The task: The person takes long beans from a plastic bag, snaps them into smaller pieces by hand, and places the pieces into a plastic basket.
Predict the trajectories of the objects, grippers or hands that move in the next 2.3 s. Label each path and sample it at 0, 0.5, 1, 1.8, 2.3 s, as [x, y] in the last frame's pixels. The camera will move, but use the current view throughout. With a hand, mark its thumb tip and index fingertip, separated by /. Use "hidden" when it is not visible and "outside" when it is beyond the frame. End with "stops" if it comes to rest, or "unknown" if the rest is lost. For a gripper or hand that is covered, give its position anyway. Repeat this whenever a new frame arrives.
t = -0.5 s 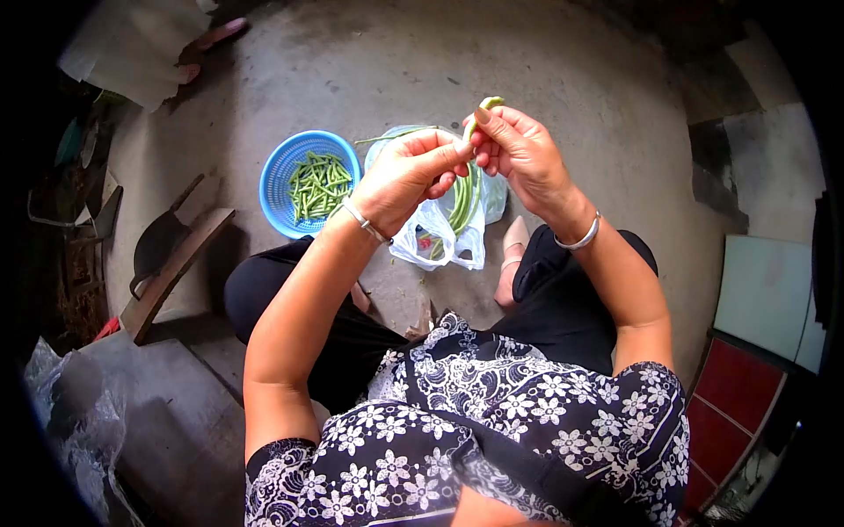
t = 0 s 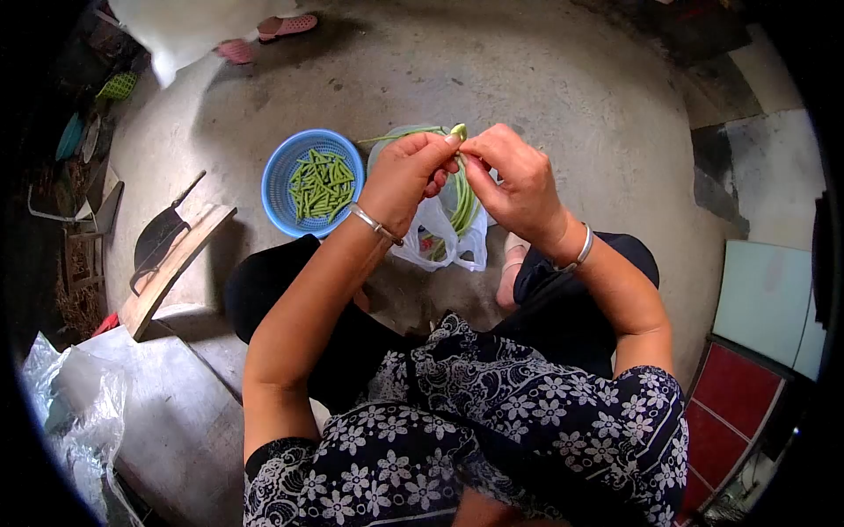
pale green long bean: [458, 133] [457, 112] [495, 108] [532, 112] [528, 138]
left hand: [453, 137]/[457, 155] [421, 121]/[433, 134] [449, 152]/[468, 167] [464, 150]/[469, 166] [405, 130]/[413, 137]
right hand: [472, 162]/[470, 151] [475, 230]/[487, 222] [518, 98]/[485, 89] [486, 117]/[477, 129] [499, 118]/[488, 128]

